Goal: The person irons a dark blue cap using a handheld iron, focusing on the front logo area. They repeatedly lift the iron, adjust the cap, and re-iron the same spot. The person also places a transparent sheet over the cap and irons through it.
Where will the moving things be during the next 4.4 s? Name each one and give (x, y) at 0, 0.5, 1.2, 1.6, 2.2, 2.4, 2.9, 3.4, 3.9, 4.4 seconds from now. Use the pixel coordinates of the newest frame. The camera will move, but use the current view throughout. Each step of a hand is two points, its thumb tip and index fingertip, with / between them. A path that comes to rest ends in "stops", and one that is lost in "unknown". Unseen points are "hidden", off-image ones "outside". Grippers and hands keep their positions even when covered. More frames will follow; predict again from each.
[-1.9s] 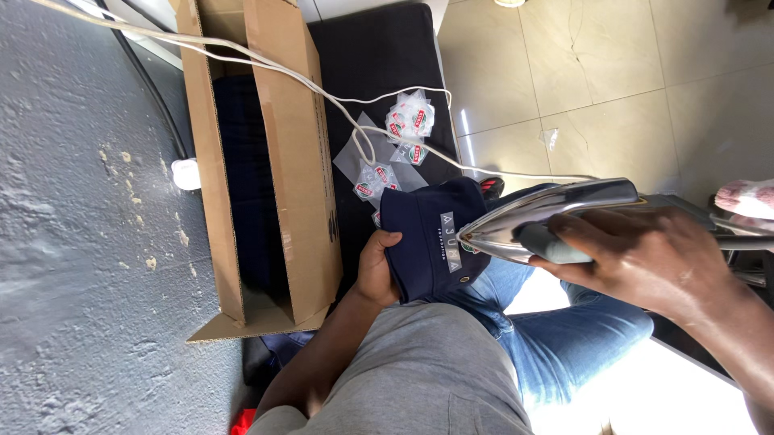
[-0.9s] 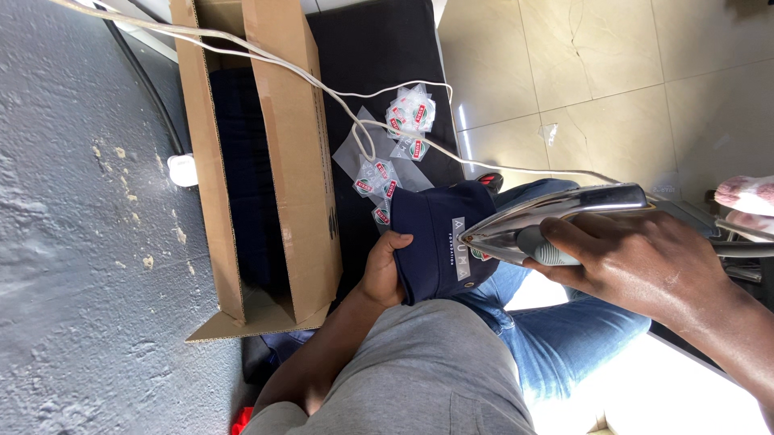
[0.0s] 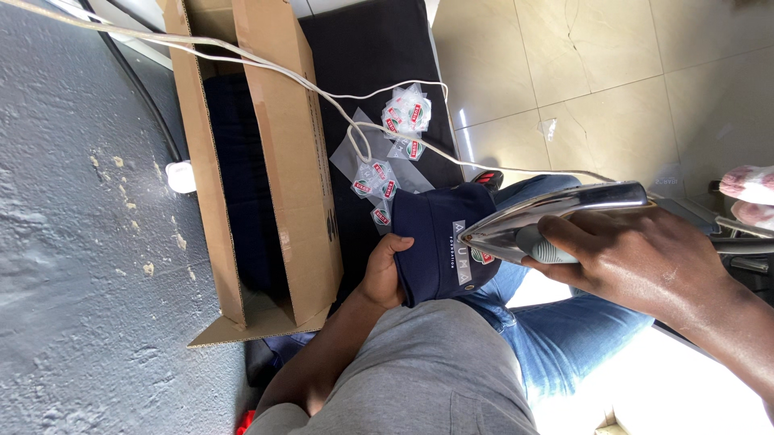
dark blue cap with logo: (444, 242) (446, 243) (448, 244) (449, 244) (453, 245) (454, 246) (456, 247) stops
chrome and gray clothes iron: (570, 227) (573, 229) (578, 232) (583, 232) (590, 232) (591, 233) (595, 234) (597, 238) stops
left hand: (411, 241)/(423, 233) (414, 243)/(431, 230) (415, 249)/(435, 236) (412, 251)/(435, 232) (415, 256)/(440, 235) (412, 258)/(441, 238) (412, 261)/(441, 240) (416, 263)/(444, 242) (414, 263)/(446, 245) (415, 264)/(441, 241)
right hand: (536, 265)/(549, 223) (553, 260)/(557, 233) (558, 262)/(567, 235) (554, 271)/(578, 243) (560, 267)/(582, 238) (560, 271)/(583, 240) (566, 272)/(589, 240) (561, 275)/(591, 244) (568, 284)/(587, 245) (565, 284)/(593, 253)

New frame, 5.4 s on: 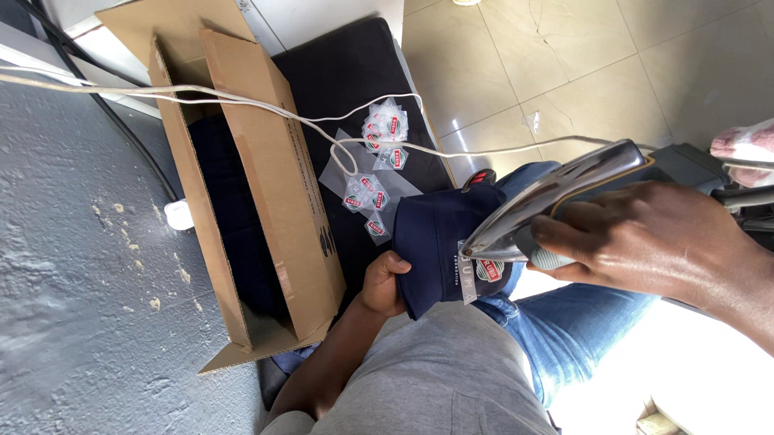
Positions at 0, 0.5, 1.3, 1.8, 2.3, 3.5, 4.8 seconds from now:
dark blue cap with logo: (449, 248) (448, 248) (451, 248) (452, 247) (431, 231) (437, 227) (445, 237)
chrome and gray clothes iron: (571, 209) (572, 205) (578, 206) (579, 213) (595, 219) (585, 224) (597, 229)
left hand: (406, 264)/(433, 244) (402, 264)/(430, 245) (405, 265)/(435, 242) (408, 261)/(438, 242) (390, 240)/(416, 219) (423, 285)/(437, 255) (416, 278)/(440, 261)
right hand: (558, 266)/(552, 227) (558, 261)/(551, 217) (558, 257)/(558, 214) (557, 258)/(569, 224) (565, 259)/(593, 236) (548, 262)/(577, 239) (565, 278)/(581, 248)

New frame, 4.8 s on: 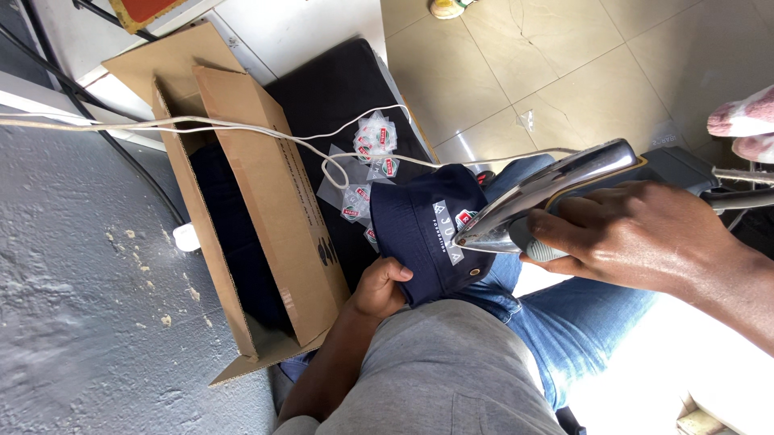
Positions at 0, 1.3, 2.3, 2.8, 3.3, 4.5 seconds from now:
chrome and gray clothes iron: (562, 204) (560, 211) (558, 219) (563, 217) (561, 221) (575, 229)
left hand: (407, 275)/(429, 257) (409, 268)/(427, 248) (410, 266)/(429, 250) (411, 268)/(420, 260) (412, 269)/(423, 262) (404, 261)/(423, 233)
right hand: (538, 255)/(551, 225) (537, 265)/(550, 232) (537, 269)/(551, 241) (538, 264)/(559, 235) (538, 268)/(551, 241) (553, 285)/(565, 252)

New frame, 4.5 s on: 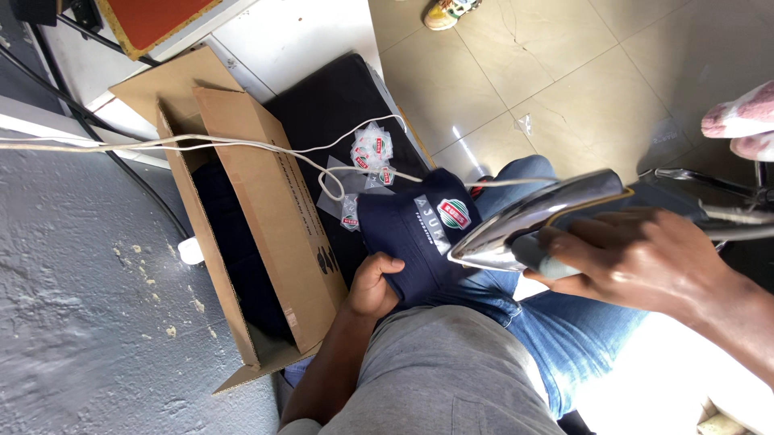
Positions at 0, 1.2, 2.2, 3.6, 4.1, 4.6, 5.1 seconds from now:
dark blue cap with logo: (418, 236) (417, 187) (420, 188) (428, 196) (420, 189) (423, 192) (423, 197)
chrome and gray clothes iron: (556, 226) (514, 230) (515, 232) (521, 238) (524, 240) (514, 239) (511, 243)
left hand: (398, 265)/(417, 238) (403, 216)/(410, 188) (417, 230)/(412, 188) (424, 232)/(419, 198) (432, 240)/(423, 197) (433, 244)/(419, 206) (431, 244)/(420, 209)
right hand: (538, 282)/(548, 249) (512, 241)/(530, 224) (511, 244)/(531, 231) (509, 251)/(529, 228) (517, 248)/(539, 233) (506, 250)/(525, 227) (504, 253)/(524, 231)

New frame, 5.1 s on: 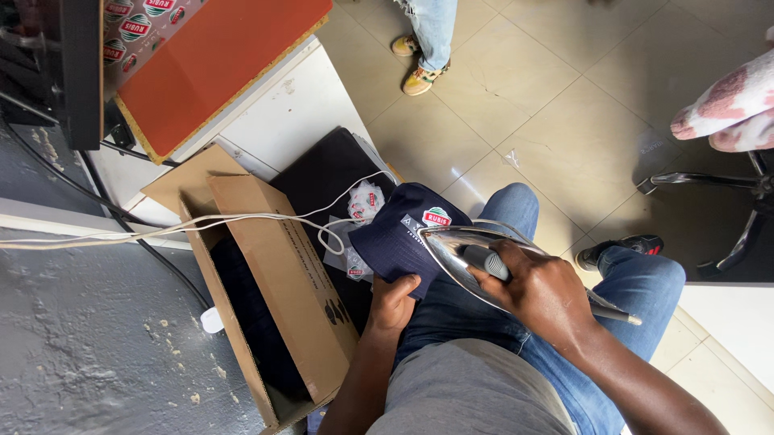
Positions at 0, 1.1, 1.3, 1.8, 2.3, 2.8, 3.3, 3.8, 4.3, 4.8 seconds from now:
dark blue cap with logo: (406, 237) (402, 218) (402, 219) (404, 224) (415, 222) (408, 217) stops
chrome and gray clothes iron: (484, 263) (483, 269) (482, 271) (483, 271) (493, 277) (486, 275) stops
left hand: (421, 279)/(405, 248) (412, 267)/(395, 231) (410, 269)/(393, 234) (410, 270)/(399, 237) (410, 268)/(395, 227) (422, 271)/(402, 231) (419, 272)/(401, 234) (418, 270)/(402, 231) (417, 270)/(404, 225) (417, 269)/(403, 231)
right hand: (479, 273)/(493, 251) (479, 282)/(495, 251) (476, 286)/(491, 253) (476, 287)/(491, 254) (491, 291)/(509, 262) (484, 288)/(502, 259) (479, 290)/(496, 261) (474, 284)/(491, 258) (476, 285)/(493, 258) (478, 286)/(499, 259)

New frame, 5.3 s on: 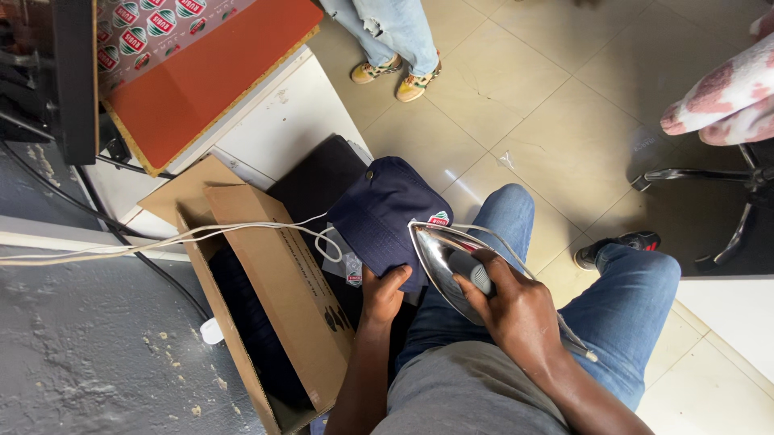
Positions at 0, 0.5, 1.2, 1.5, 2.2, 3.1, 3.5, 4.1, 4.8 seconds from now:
chrome and gray clothes iron: (463, 271) (459, 267) (465, 259) (459, 263) (476, 261) (467, 265) (460, 264) (454, 260) (450, 264)
left hand: (407, 269)/(390, 237) (404, 267)/(386, 237) (398, 262)/(381, 231) (401, 262)/(389, 238) (376, 251)/(378, 222) (407, 265)/(387, 227) (405, 266)/(386, 231) (410, 263)/(388, 234) (400, 266)/(382, 235)
right hand: (459, 283)/(474, 257) (455, 280)/(469, 254) (462, 269)/(478, 242) (455, 272)/(467, 243) (471, 269)/(487, 239) (461, 275)/(472, 246) (454, 273)/(466, 244) (451, 267)/(462, 247) (448, 272)/(460, 242)

